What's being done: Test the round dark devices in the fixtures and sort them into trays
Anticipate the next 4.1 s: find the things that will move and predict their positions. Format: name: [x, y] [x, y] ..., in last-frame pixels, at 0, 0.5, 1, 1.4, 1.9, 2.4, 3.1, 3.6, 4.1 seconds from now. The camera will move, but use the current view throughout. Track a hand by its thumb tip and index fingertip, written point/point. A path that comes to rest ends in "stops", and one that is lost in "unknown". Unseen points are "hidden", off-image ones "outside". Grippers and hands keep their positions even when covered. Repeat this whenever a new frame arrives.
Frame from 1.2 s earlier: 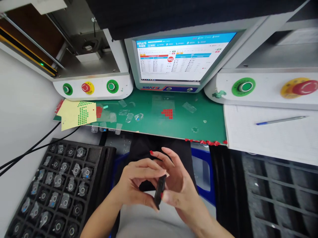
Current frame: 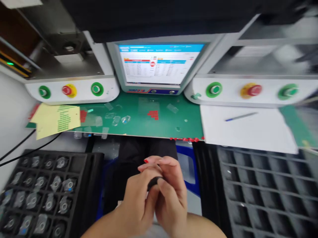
round black watch case: [155, 182] [163, 179] [169, 190] [168, 192] [159, 188] [146, 158] [144, 130] stops
round black watch case: [49, 163] [49, 163] [49, 163] [49, 163] [49, 163] [49, 163] [49, 163] [45, 174] [72, 166]
left hand: [158, 186]/[169, 183] [164, 184]/[175, 181] [174, 201]/[183, 188] [172, 198]/[182, 198] [150, 163]/[164, 189] [145, 142]/[148, 157] [133, 137]/[132, 133] [50, 169]/[46, 171] [76, 166]/[64, 164]
right hand: [158, 176]/[160, 165] [172, 173]/[168, 168] [175, 186]/[178, 178] [181, 182]/[178, 169] [183, 179]/[182, 167] [177, 161]/[182, 155] unknown

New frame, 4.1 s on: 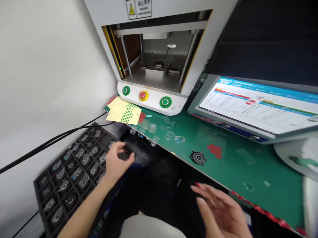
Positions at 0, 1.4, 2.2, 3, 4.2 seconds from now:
round black watch case: [127, 151] outside outside outside outside
left hand: [129, 152]/[123, 145] outside/[242, 211] outside outside/[254, 221] outside/[268, 229]

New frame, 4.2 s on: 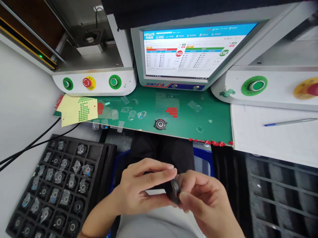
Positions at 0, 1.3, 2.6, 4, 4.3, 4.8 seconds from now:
round black watch case: [174, 189] [158, 172] [169, 179] [183, 169] [200, 163] [208, 161]
left hand: [179, 207]/[182, 171] [156, 164]/[167, 170] [171, 181]/[181, 178] [170, 149]/[176, 160] [159, 129]/[162, 119] [160, 128]/[163, 121]
right hand: [174, 193]/[181, 205] [182, 170]/[180, 165] [174, 167]/[162, 168] [178, 177]/[198, 176] [199, 166]/[209, 164] [203, 163]/[217, 159]

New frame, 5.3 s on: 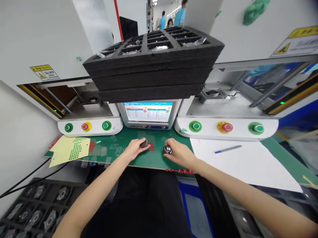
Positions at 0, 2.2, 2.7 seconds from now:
round black watch case: [168, 149] [160, 143] [160, 143]
round dark watch case with silver rim: [93, 100] [115, 145] [117, 149]
round dark watch case with silver rim: [213, 93] [201, 144] [189, 157]
left hand: [147, 138]/[148, 141] [114, 144]/[118, 141] [136, 148]/[139, 143]
right hand: [165, 153]/[166, 148] [190, 144]/[191, 137] [172, 147]/[171, 140]

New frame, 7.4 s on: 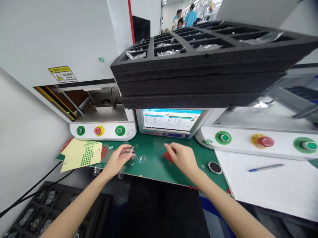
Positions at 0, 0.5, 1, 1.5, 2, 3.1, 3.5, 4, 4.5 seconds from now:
round dark watch case with silver rim: [130, 153] [176, 215] [180, 232] outside outside outside [105, 187] [115, 194] [144, 198]
clear protective film: hidden hidden hidden hidden hidden hidden hidden [123, 170] [130, 194]
left hand: [133, 152]/[134, 149] [190, 225]/[196, 219] outside outside outside [168, 232]/[176, 218] [103, 183]/[104, 183] [107, 187]/[112, 187] [121, 193]/[135, 188]
right hand: [165, 144]/[170, 153] [200, 225]/[208, 216] outside outside outside outside [145, 189]/[146, 185] [126, 172]/[120, 170] [137, 216]/[129, 213]

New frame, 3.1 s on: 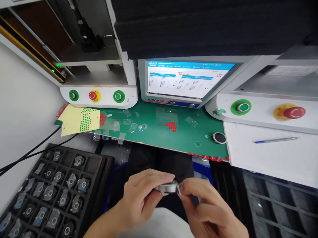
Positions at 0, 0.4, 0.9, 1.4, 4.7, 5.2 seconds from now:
round dark watch case with silver rim: [168, 188] [95, 149] [101, 155] [125, 160] hidden hidden
round dark watch case with silver rim: [219, 138] [219, 138] [219, 138] [219, 138] [216, 134] [162, 162]
clear protective film: hidden hidden [120, 136] [126, 157] hidden hidden
left hand: [164, 190]/[177, 180] [97, 146]/[99, 147] [103, 150]/[108, 150] [116, 156]/[132, 152] [172, 177]/[172, 183] [165, 155]/[170, 159]
right hand: [185, 198]/[198, 226] [143, 153]/[144, 149] [123, 138]/[116, 136] [133, 176]/[125, 173] [217, 133]/[226, 122] [168, 171]/[165, 152]

